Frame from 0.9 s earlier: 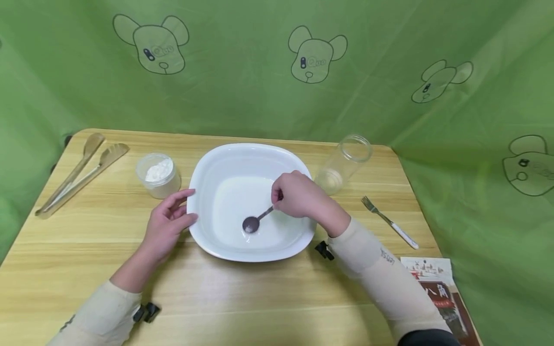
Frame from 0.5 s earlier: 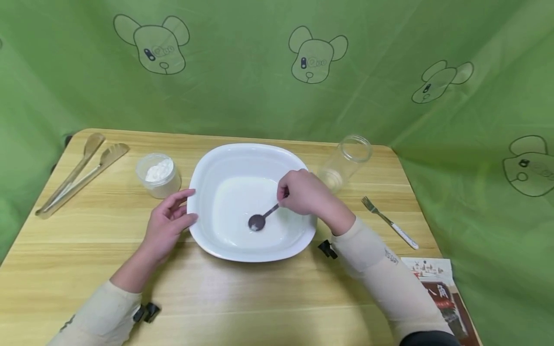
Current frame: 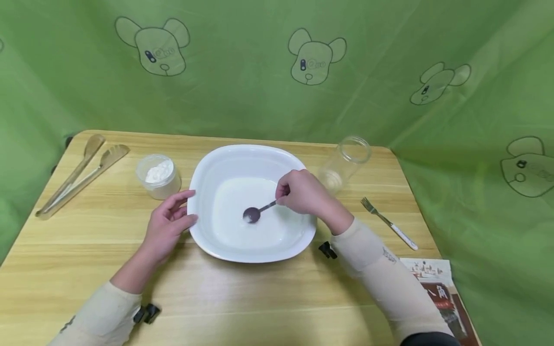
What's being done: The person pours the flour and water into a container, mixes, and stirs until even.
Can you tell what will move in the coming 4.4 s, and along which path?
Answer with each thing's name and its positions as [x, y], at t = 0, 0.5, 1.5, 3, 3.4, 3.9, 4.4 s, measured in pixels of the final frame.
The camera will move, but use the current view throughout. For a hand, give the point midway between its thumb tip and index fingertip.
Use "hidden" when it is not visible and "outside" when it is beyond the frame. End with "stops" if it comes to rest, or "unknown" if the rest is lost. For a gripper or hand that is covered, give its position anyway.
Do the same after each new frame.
metal spoon: [264, 209] [255, 191] [262, 205] [292, 205] [291, 204] [290, 212] [292, 205]
right hand: [293, 198] [281, 193] [290, 197] [317, 196] stops

